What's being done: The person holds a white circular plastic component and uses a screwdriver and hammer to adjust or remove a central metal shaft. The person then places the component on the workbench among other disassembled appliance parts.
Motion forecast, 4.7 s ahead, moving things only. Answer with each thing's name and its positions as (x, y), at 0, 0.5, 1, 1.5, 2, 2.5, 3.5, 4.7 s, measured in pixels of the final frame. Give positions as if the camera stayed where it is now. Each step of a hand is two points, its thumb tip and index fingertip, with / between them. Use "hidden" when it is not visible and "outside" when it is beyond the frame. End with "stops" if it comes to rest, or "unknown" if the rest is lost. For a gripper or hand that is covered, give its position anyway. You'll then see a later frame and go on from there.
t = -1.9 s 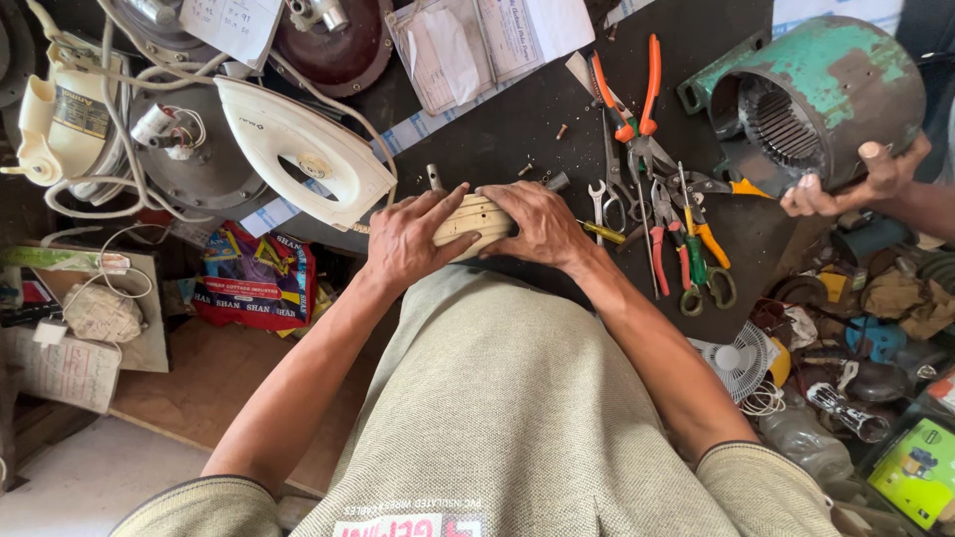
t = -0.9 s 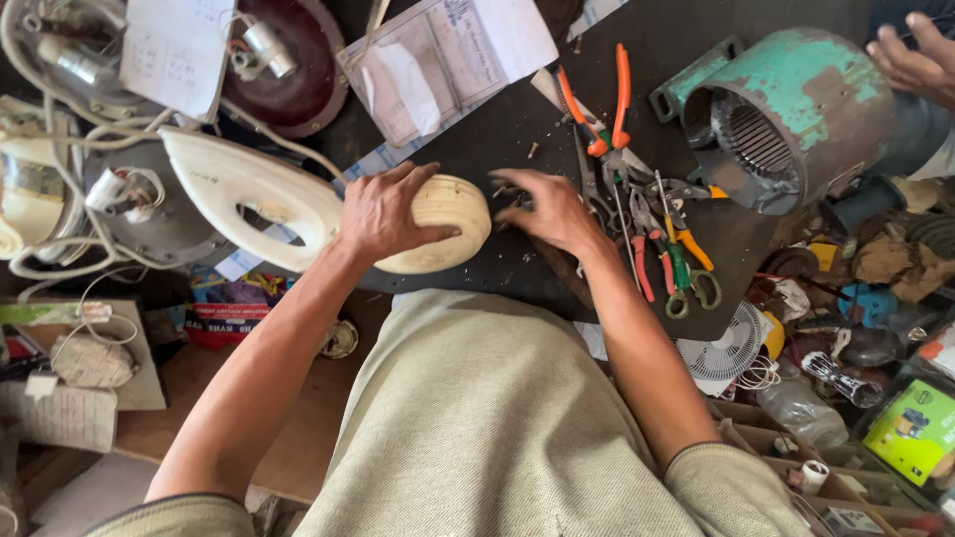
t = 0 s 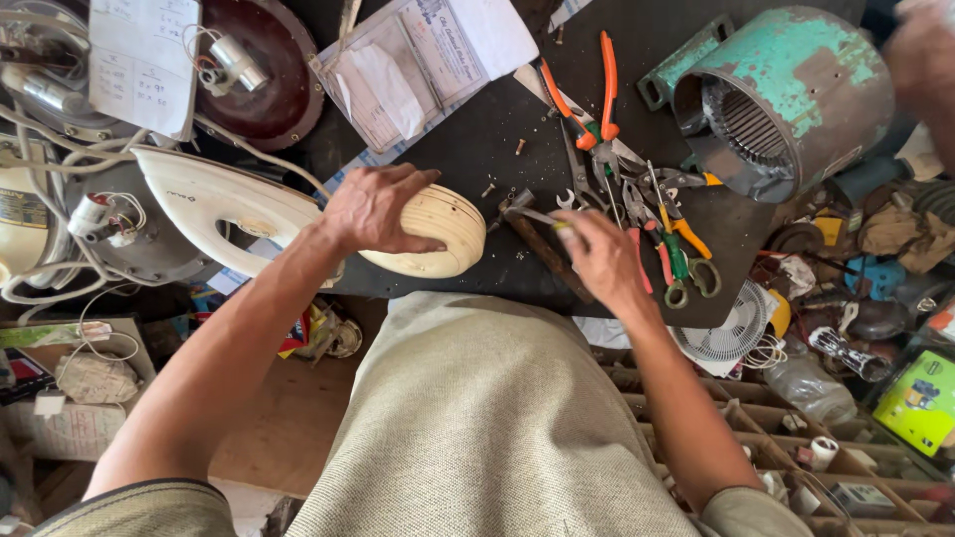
small yellow screwdriver: (546, 219) (505, 224) (488, 213) (505, 188) (495, 184) (478, 190) (509, 162) (509, 162)
wooden-handled hammer: (539, 243) (539, 243) (539, 243) (539, 243) (539, 243) (539, 243) (522, 198) (478, 188)
left hand: (441, 249)/(432, 171) (439, 250)/(423, 177) stops
right hand: (565, 232)/(561, 217) (509, 240)/(497, 219) (494, 220)/(488, 209) (503, 203)/(488, 190) (498, 197)/(482, 194) (489, 197)/(480, 195) (518, 239)/(515, 201) (483, 218)/(488, 179)

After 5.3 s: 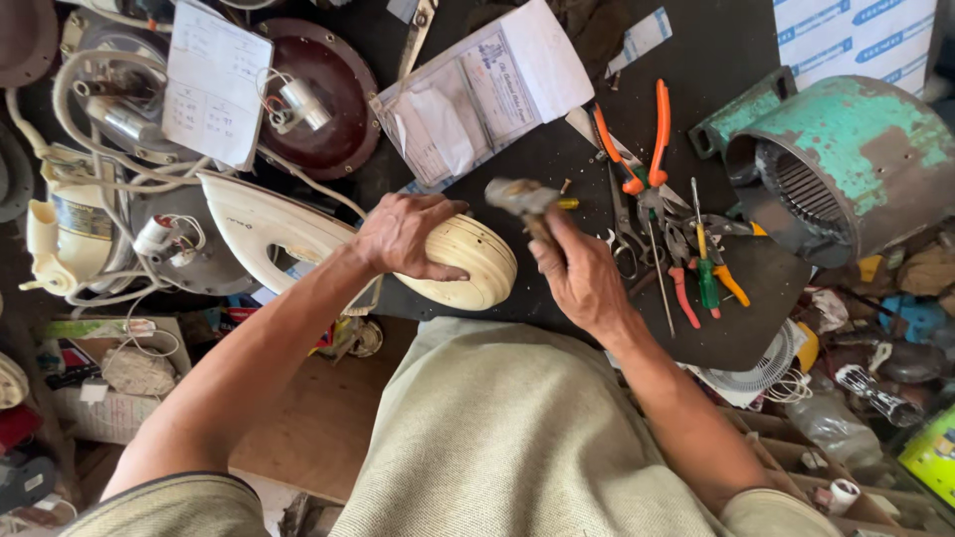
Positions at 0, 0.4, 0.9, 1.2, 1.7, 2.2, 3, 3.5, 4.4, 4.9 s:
cream round fan motor housing: (464, 261) (465, 257) (465, 257) (466, 258) (463, 256) (467, 253) (480, 267) (480, 308) (479, 281) (498, 282)
wooden-handled hammer: (539, 227) (548, 234) (574, 257) (575, 251) (527, 294) (519, 314) (554, 241) (551, 277) (570, 288) (612, 287)
left hand: (462, 277)/(460, 203) (463, 275)/(459, 202) (463, 274)/(460, 199) (464, 276)/(460, 202) (468, 276)/(461, 205) (467, 270)/(458, 205) (495, 289)/(459, 188) (512, 307)/(414, 246) (528, 294)/(453, 243) (547, 328)/(523, 243)
right hand: (534, 244)/(541, 204) (550, 253)/(559, 211) (564, 262)/(559, 248) (560, 265)/(561, 247) (534, 315)/(523, 268) (526, 331)/(498, 306) (530, 265)/(553, 223) (526, 314)/(545, 273) (551, 311)/(565, 281) (604, 302)/(655, 249)

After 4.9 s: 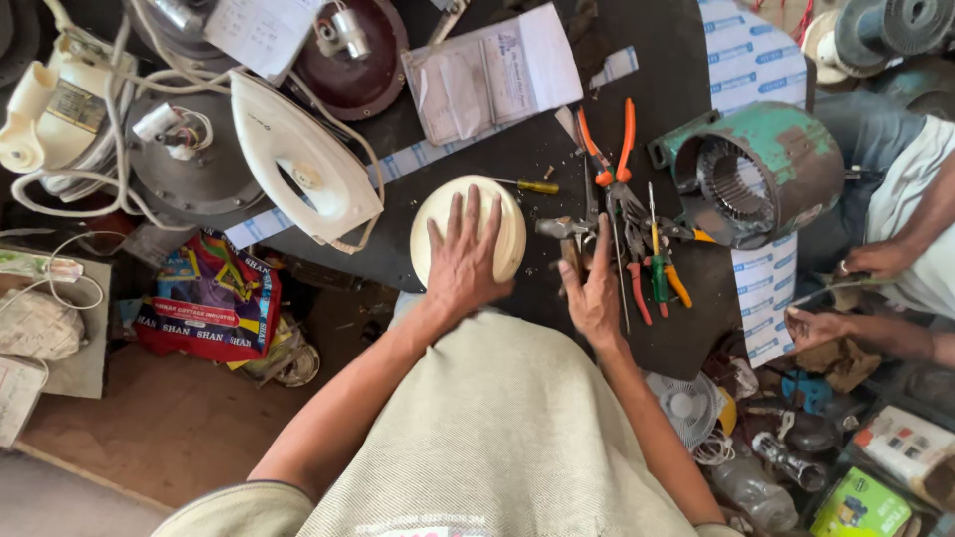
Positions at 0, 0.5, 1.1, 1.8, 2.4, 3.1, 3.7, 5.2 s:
cream round fan motor housing: (469, 234) (471, 225) (485, 221) (488, 220) (489, 219) (487, 222) (498, 228) (510, 187)
wooden-handled hammer: (570, 254) (573, 259) (575, 251) (595, 250) (565, 279) (573, 291) (556, 315) (551, 251)
left hand: (508, 290)/(497, 195) (495, 283)/(521, 207) (504, 273)/(530, 195) (507, 271)/(530, 189) (491, 283)/(519, 194) (488, 288)/(522, 199) (490, 290)/(540, 214) (494, 227)/(538, 155)
right hand: (562, 260)/(608, 217) (568, 261)/(611, 227) (567, 257)/(615, 226) (585, 249)/(636, 228) (565, 281)/(610, 256) (570, 288)/(627, 286) (551, 315)/(603, 301) (535, 274)/(571, 243)

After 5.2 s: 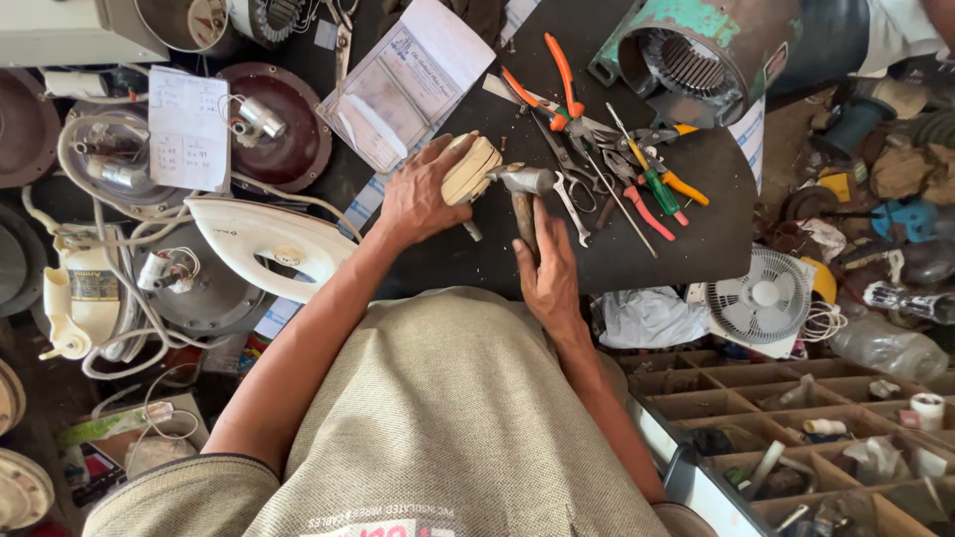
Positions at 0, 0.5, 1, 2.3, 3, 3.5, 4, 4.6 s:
cream round fan motor housing: (463, 172) (461, 171) (457, 180) (448, 185) (451, 195) stops
wooden-handled hammer: (525, 213) (532, 200) (520, 206) (509, 207) (508, 223) (505, 229) (523, 218) (527, 230)
left hand: (466, 215)/(473, 130) (462, 216)/(469, 131) (457, 225)/(458, 136) (451, 227)/(434, 142) (466, 221)/(436, 158) stops
right hand: (520, 241)/(541, 197) (526, 227)/(545, 185) (520, 232)/(535, 193) (512, 242)/(523, 199) (515, 246)/(523, 205) (514, 252)/(518, 215) (530, 248)/(539, 213) (527, 251)/(537, 212)

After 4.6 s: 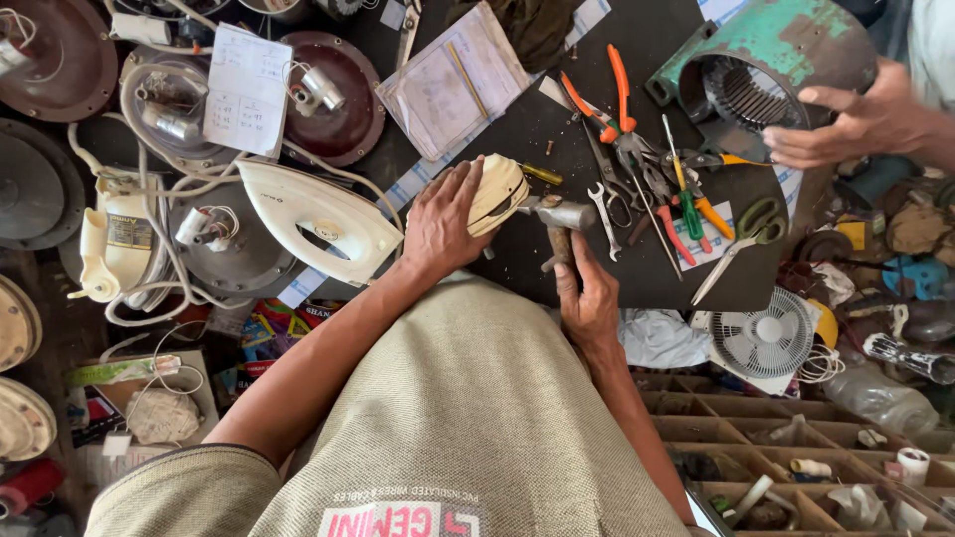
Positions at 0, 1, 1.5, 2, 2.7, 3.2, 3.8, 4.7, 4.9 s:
cream round fan motor housing: (486, 195) (488, 196) (485, 196) (487, 200) (474, 214) (472, 205) stops
wooden-handled hammer: (561, 242) (547, 264) (528, 255) (538, 250) (539, 232) (567, 222) (543, 263) (541, 258) (533, 256)
left hand: (499, 222)/(477, 152) (497, 231)/(477, 154) (497, 228)/(474, 147) (495, 233)/(475, 158) (496, 256)/(487, 163) (495, 241)/(485, 161) (504, 221)/(491, 149) (504, 224)/(486, 158) (496, 225)/(490, 158)
right hand: (558, 263)/(574, 226) (540, 273)/(542, 255) (535, 277)/(542, 245) (538, 268)/(549, 233) (557, 252)/(555, 208) (576, 254)/(587, 213) (537, 273)/(544, 248) stops

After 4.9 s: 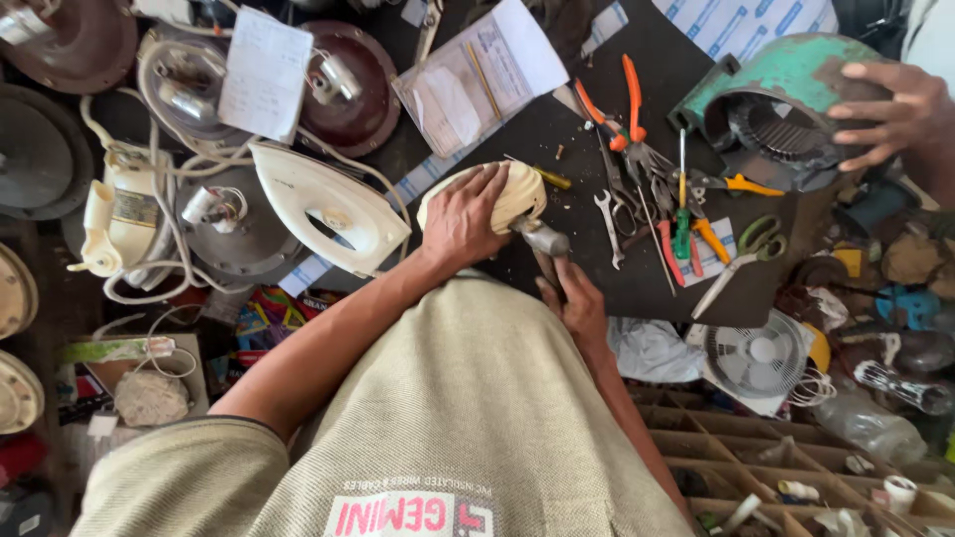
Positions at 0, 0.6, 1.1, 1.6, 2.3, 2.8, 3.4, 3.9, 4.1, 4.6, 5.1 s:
cream round fan motor housing: (488, 200) (502, 197) (506, 190) (513, 187) (508, 187) (512, 184) (508, 186) (508, 182) (508, 185) (501, 199) (504, 207)
wooden-handled hammer: (546, 260) (605, 237) (608, 241) (612, 246) (612, 246) (591, 224) (590, 226) (592, 228) (578, 222) (580, 172) (605, 166)
left hand: (507, 227)/(506, 159) (523, 225)/(514, 149) (515, 221)/(502, 149) (532, 220)/(497, 150) (527, 216)/(497, 151) (528, 212)/(500, 156) (532, 210)/(495, 159) (530, 206)/(495, 157) (534, 208)/(497, 159) (539, 220)/(489, 150) (543, 235)/(507, 171)
right hand: (544, 280)/(558, 248) (593, 253)/(617, 222) (536, 212)/(531, 173) (534, 210)/(531, 176) (551, 203)/(550, 166) (601, 260)/(611, 208) (592, 243)/(590, 225) (587, 240)/(586, 229) (583, 237)/(583, 212) (600, 188)/(607, 185) (614, 204)/(618, 199)

